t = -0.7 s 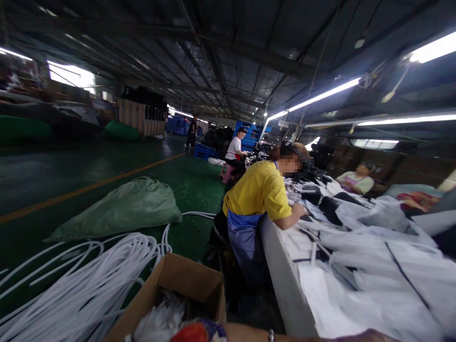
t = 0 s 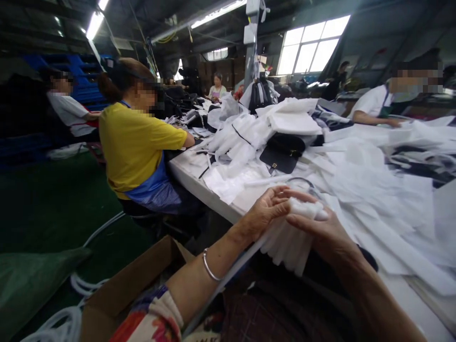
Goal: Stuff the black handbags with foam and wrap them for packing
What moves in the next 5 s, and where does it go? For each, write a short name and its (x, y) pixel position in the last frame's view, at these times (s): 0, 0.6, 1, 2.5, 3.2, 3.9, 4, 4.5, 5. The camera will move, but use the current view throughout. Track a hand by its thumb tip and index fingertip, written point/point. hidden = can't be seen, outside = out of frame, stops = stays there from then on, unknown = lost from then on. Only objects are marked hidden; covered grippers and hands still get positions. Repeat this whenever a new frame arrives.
bundle of short white foam tubes: (294, 235) (333, 214) (352, 214) (315, 226) (314, 231) (314, 231) (320, 226) (326, 226) (329, 221)
long white foam tube: (232, 273) (242, 273) (240, 281) (274, 248) (286, 230) (250, 260) (237, 274) (230, 275) (281, 215)
left hand: (294, 205)/(292, 188) (308, 241)/(304, 226) (319, 230)/(314, 232) (316, 196)/(320, 185) (304, 208)/(297, 209) (294, 206)/(296, 214) (305, 235)/(296, 217) (294, 227)/(294, 225) (284, 215)/(287, 220)
right hand: (288, 217)/(287, 195) (347, 189)/(354, 183) (365, 195)/(376, 184) (316, 206)/(318, 196) (314, 209)/(317, 198) (317, 205)/(323, 199) (330, 200)/(338, 195) (339, 197)/(347, 193) (343, 195)/(352, 192)

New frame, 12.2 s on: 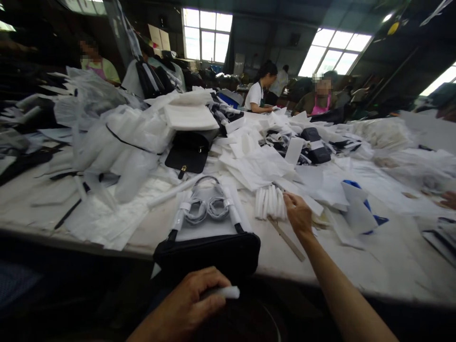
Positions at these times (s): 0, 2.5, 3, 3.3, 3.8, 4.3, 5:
black handbag with foam-wrapped handles: (207, 237) (219, 240) (221, 245) (219, 245) (215, 239) (218, 231) (218, 217)
thin translucent wrapping strip: (175, 192) (175, 192) (175, 192) (175, 192) (175, 192) (185, 182) (178, 168)
left hand: (229, 296)/(232, 298) (178, 250)/(182, 226) (188, 247)/(185, 227) (192, 238)/(185, 235) (197, 233)/(188, 228) (177, 189)/(177, 185) (162, 177)/(163, 174)
right hand: (285, 194)/(283, 194) (248, 257)/(251, 241) (248, 252)/(253, 244) (249, 243)/(254, 241) (246, 237)/(250, 234) (249, 226)/(250, 225) (270, 200)/(272, 201)

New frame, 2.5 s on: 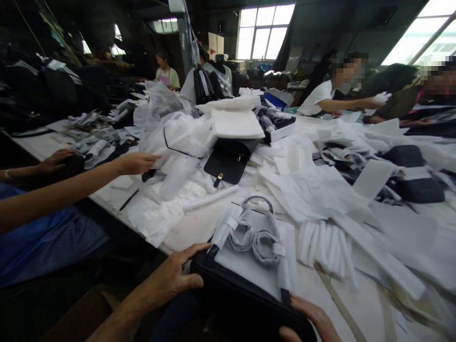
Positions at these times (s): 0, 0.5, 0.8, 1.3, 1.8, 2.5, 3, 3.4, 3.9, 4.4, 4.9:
black handbag with foam-wrapped handles: (249, 277) (251, 284) (248, 283) (245, 274) (250, 266) (253, 252) (253, 252) (254, 255) (252, 255) (254, 273) (254, 273)
thin translucent wrapping strip: (212, 199) (212, 199) (212, 199) (212, 199) (221, 193) (216, 175) (216, 171) (215, 179) (216, 181) (251, 186) (288, 230)
left hand: (206, 279)/(212, 246) (215, 276)/(215, 248) (221, 265)/(214, 254) (226, 257)/(218, 247) (212, 200)/(213, 194) (201, 184)/(201, 180) (223, 187)/(226, 181) (243, 200)/(244, 204) (206, 186)/(203, 184) (242, 190)/(242, 188) (253, 209)/(253, 207)
right hand: (287, 323)/(292, 298) (285, 311)/(293, 301) (289, 301)/(294, 295) (285, 288)/(289, 282) (291, 276)/(291, 270) (329, 251)/(330, 249) (285, 201)/(286, 199) (280, 214)/(279, 217) (291, 226)/(292, 228) (253, 212)/(251, 181) (297, 246)/(296, 217)

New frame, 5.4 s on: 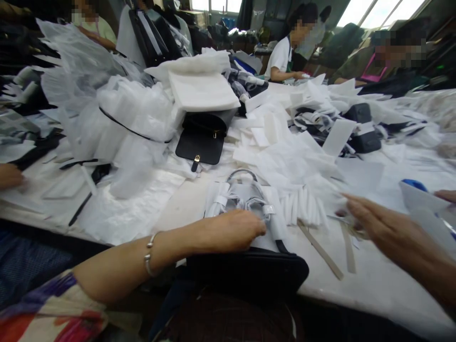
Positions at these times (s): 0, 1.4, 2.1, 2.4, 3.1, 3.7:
thin translucent wrapping strip: (274, 214) (243, 225) (241, 230) (241, 232) (236, 234) (207, 218)
left hand: (256, 231)/(261, 238) (200, 212)/(204, 216) (222, 229)/(230, 209) (222, 232)/(220, 225) (218, 229)/(230, 212) (177, 223)/(185, 209)

